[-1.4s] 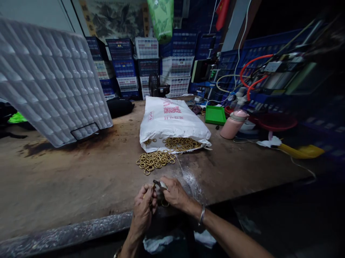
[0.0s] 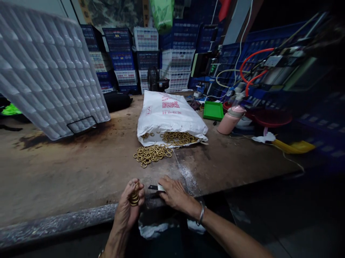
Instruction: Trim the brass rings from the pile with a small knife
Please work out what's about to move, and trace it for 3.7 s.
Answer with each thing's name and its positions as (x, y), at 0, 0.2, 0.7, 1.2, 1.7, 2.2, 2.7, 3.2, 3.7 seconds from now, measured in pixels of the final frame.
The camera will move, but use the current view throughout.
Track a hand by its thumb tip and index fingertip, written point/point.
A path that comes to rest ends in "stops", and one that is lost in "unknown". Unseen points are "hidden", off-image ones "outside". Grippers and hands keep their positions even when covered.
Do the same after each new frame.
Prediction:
small knife with pale handle: (158, 188) (158, 188) (161, 184) (166, 177) (165, 179) (167, 178) (159, 187) stops
brass ring: (135, 189) (138, 196) hidden hidden hidden hidden hidden hidden hidden
left hand: (136, 184)/(137, 183) (138, 188)/(138, 188) (159, 190)/(158, 197) (160, 188)/(161, 191) (159, 187)/(159, 194) (157, 186)/(157, 190) stops
right hand: (161, 193)/(159, 188) (164, 189)/(161, 187) (156, 183)/(158, 188) (160, 181)/(162, 192) (160, 181)/(160, 186) (162, 179)/(160, 185) (167, 193)/(159, 188) stops

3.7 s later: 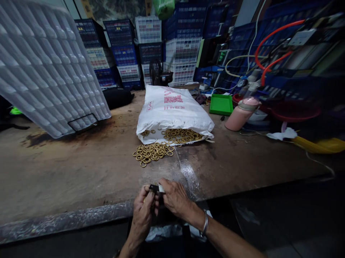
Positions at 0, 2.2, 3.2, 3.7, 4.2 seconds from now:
small knife with pale handle: (158, 188) (168, 155) (158, 182) (162, 179) (155, 189)
left hand: (153, 190)/(155, 191) (166, 209)/(167, 212) (154, 189)/(156, 189) (153, 189)/(155, 193) (152, 189)/(152, 192)
right hand: (166, 193)/(158, 189) (168, 158)/(169, 155) (153, 184)/(156, 187) (155, 180)/(155, 186) (163, 195)/(155, 190)

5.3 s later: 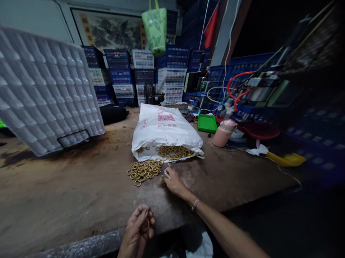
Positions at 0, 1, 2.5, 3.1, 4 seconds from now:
small knife with pale handle: (167, 173) (156, 195) (141, 185) (144, 196) (145, 200)
brass ring: (145, 225) hidden (134, 235) (124, 233) hidden
brass ring: (163, 177) (148, 208) (137, 216) (126, 221) hidden
brass ring: hidden hidden hidden (150, 197) (138, 206)
left hand: (148, 209)/(148, 209) (147, 208)/(148, 216) (136, 209)/(142, 215) (127, 210)/(127, 213) (136, 204)/(139, 209)
right hand: (166, 177)/(164, 176) (149, 200)/(149, 205) (147, 189)/(143, 184) (150, 198)/(145, 194) (140, 202)/(142, 205)

